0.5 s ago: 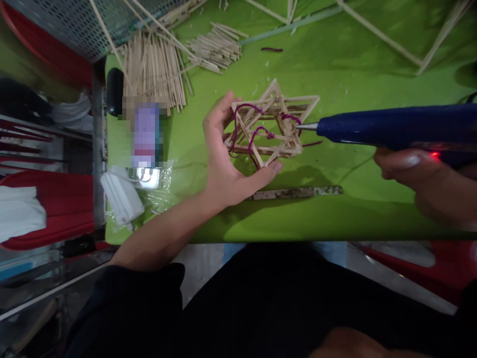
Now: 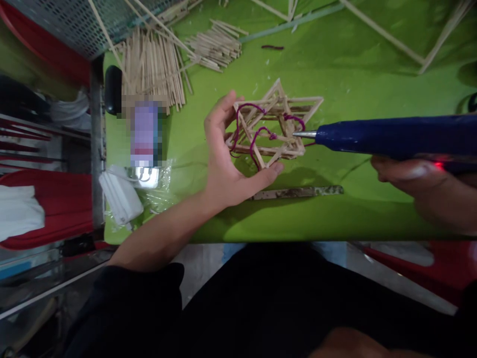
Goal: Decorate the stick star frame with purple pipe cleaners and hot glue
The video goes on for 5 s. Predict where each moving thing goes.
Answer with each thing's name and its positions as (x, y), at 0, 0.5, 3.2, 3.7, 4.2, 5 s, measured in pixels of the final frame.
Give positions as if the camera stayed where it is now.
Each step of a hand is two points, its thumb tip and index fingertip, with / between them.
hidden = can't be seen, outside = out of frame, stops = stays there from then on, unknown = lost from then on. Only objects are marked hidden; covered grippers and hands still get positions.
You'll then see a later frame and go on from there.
wooden stick star frame with purple strands: (273, 126) (273, 126) (262, 130) (263, 136) stops
blue hot glue gun: hidden (398, 144) hidden (407, 112) (406, 116) (410, 112)
left hand: (275, 191)/(233, 102) (308, 179)/(270, 41) (241, 159)/(230, 90) (252, 180)/(229, 89) (258, 188)/(239, 94) (251, 182)/(269, 138)

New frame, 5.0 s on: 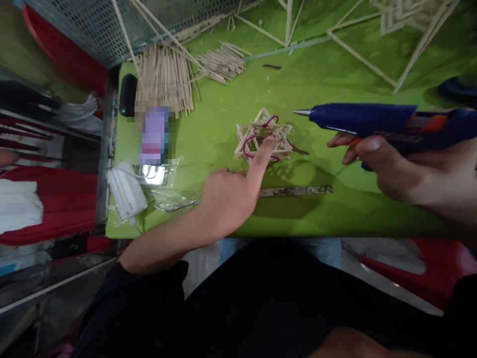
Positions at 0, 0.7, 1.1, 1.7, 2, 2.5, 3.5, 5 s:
wooden stick star frame with purple strands: (262, 138) (262, 138) (262, 138) (267, 133) (255, 99) (269, 105) (263, 109) (252, 111)
blue hot glue gun: (380, 122) (380, 122) (378, 125) (416, 85) (414, 38) (348, 97) outside (393, 95)
left hand: (251, 180)/(267, 141) (212, 181)/(228, 136) (233, 165)/(244, 103) (249, 157)/(249, 118) (252, 135)/(228, 95) (260, 152)/(231, 97) (257, 148)/(233, 102) (263, 150)/(231, 106)
right hand: (337, 151)/(346, 139) (340, 144)/(345, 147) (346, 148)/(344, 150) (385, 104)/(364, 126) (329, 87)/(352, 78) (290, 139)/(312, 125) (352, 75)/(400, 43) (342, 126)/(326, 127)

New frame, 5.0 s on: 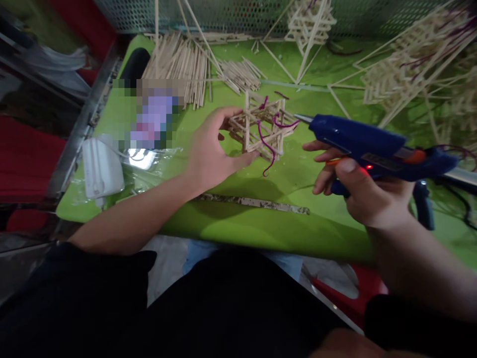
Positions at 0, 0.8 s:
blue hot glue gun: (371, 149) (340, 161)
right hand: (333, 161)/(319, 158) (313, 170)/(309, 176)

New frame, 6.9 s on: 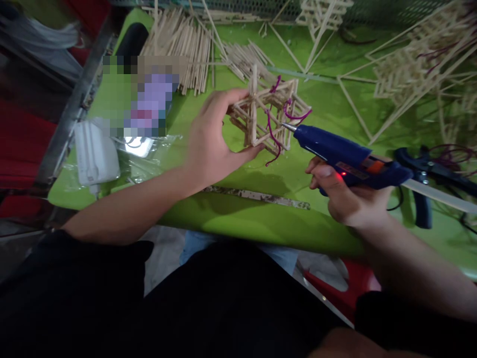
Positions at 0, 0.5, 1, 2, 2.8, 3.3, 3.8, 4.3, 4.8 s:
wooden stick star frame with purple strands: (268, 110) (270, 110) (266, 109) (267, 111) (268, 110) (268, 108) (265, 123) (281, 128) (281, 128)
blue hot glue gun: hidden hidden hidden (368, 153) hidden hidden (361, 151) (368, 143) (288, 164)
left hand: (269, 146)/(251, 100) (268, 145)/(252, 98) (266, 144)/(249, 97) (265, 153)/(246, 95) (267, 157)/(252, 96) (269, 151)/(251, 97) (264, 152)/(248, 113) (263, 163)/(229, 125) (290, 225)/(286, 192)

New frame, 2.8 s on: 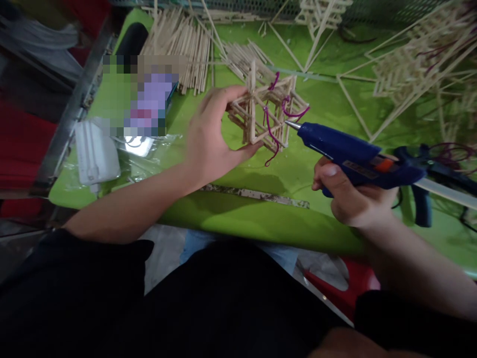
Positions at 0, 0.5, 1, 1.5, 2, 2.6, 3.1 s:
wooden stick star frame with purple strands: (267, 108) (267, 107) (264, 122) (280, 127) stops
blue hot glue gun: hidden hidden (360, 150) (366, 142) (287, 162) (262, 158) (263, 166)
left hand: (267, 156)/(251, 95) (269, 149)/(251, 96) (264, 151)/(247, 112) (263, 161)/(228, 124) (290, 224)/(286, 190) (282, 184)/(276, 180) (266, 194)/(272, 180)

